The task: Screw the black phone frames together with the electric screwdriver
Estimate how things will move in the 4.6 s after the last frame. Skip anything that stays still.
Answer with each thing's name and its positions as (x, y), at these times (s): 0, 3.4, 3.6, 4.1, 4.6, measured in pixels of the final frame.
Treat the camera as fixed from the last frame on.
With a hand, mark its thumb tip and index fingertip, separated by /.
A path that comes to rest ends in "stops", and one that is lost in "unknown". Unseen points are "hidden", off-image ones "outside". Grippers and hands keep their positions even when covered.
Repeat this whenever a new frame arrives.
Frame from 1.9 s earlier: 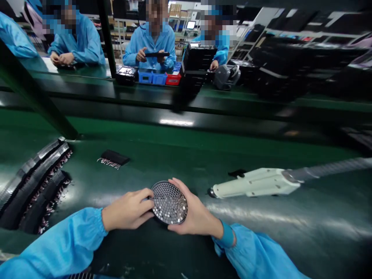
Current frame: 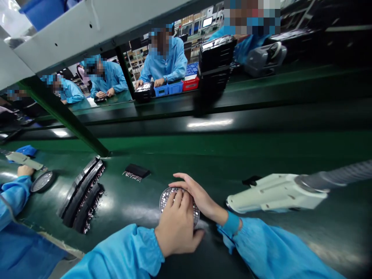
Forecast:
round perforated screw tray: (179, 206) (182, 214) (184, 219) (183, 218) (186, 221)
left hand: (206, 232)/(194, 196) (199, 229)/(185, 205) (201, 246)/(180, 208) (221, 257)/(204, 220) (202, 248)/(181, 209)
right hand: (185, 175)/(173, 176) (188, 191)/(180, 195) (186, 187)/(176, 195) stops

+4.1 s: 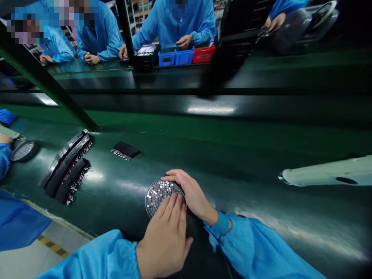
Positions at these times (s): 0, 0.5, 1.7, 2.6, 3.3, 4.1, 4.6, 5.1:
left hand: (195, 233)/(186, 201) (179, 225)/(165, 191) (182, 241)/(184, 202) (185, 229)/(174, 192) (170, 221)/(161, 191) (182, 225)/(165, 190) (176, 229)/(163, 197) (184, 221)/(167, 189)

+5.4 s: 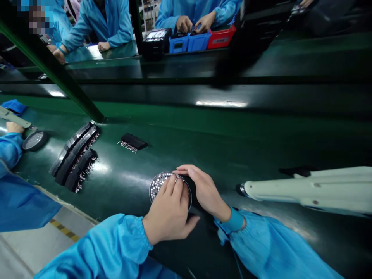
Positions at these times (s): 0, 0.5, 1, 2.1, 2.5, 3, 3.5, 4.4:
round perforated screw tray: (170, 195) (171, 199) (170, 197) (171, 198) (174, 201) (167, 180) (169, 188) (172, 201)
left hand: (200, 217)/(187, 184) (187, 237)/(188, 197) (185, 223)/(187, 196) (173, 239)/(188, 213) (172, 225)/(174, 193) (174, 188)/(169, 184) (184, 202)/(182, 190) (182, 227)/(172, 189)

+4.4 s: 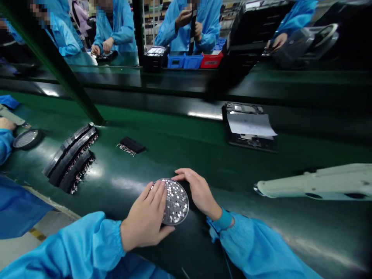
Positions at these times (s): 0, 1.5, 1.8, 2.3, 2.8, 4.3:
round perforated screw tray: (169, 201) (163, 191) (161, 190) (177, 206) (180, 203) (201, 192)
left hand: (178, 227)/(169, 191) (153, 172)/(160, 169) (152, 170)/(159, 171) (150, 167)/(157, 169) (150, 169)/(157, 169) (144, 170)/(145, 160)
right hand: (185, 169)/(175, 173) (159, 220)/(164, 181) (159, 213)/(162, 176) (171, 224)/(169, 176) (176, 224)/(170, 176) (205, 194)/(210, 173)

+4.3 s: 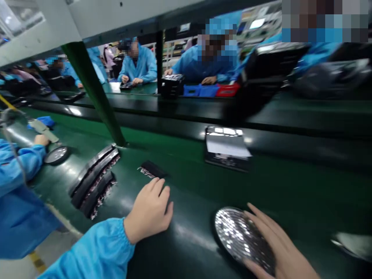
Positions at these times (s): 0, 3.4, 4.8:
round perforated screw tray: (243, 239) (301, 237) (320, 242)
black phone frame with paper note: (227, 148) (213, 166) (236, 260)
left hand: (173, 200)/(172, 188) (184, 181)/(199, 166) (171, 173)/(164, 174)
right hand: (250, 243)/(252, 215) (288, 242)/(307, 215) unknown

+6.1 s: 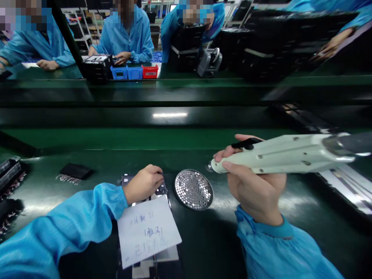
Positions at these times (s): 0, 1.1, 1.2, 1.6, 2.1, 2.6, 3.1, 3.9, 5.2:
white electric screwdriver: (279, 155) (256, 168) (257, 165) (252, 161) (241, 162) (239, 161) (239, 161) (198, 169) (236, 162)
round perforated screw tray: (194, 189) (194, 189) (194, 189) (195, 190) (195, 197) stops
black phone frame with paper note: (148, 229) (144, 227) (145, 223) (144, 224) (145, 221) (145, 225) (146, 225) (147, 230) (146, 230)
left hand: (163, 179)/(164, 182) (159, 204)/(159, 187) (159, 205)/(160, 187) (176, 192)/(176, 193) (161, 202)/(164, 191) (151, 195)/(158, 188) (152, 196)/(158, 188) (161, 202)/(162, 188) (160, 200)/(163, 187)
right hand: (224, 160)/(238, 139) (208, 164)/(215, 153) (208, 163)/(216, 152) (208, 158)/(216, 150) (202, 160)/(209, 153) (199, 158)/(206, 152) (198, 158)/(204, 154) (166, 171)/(168, 160) (198, 160)/(205, 153)

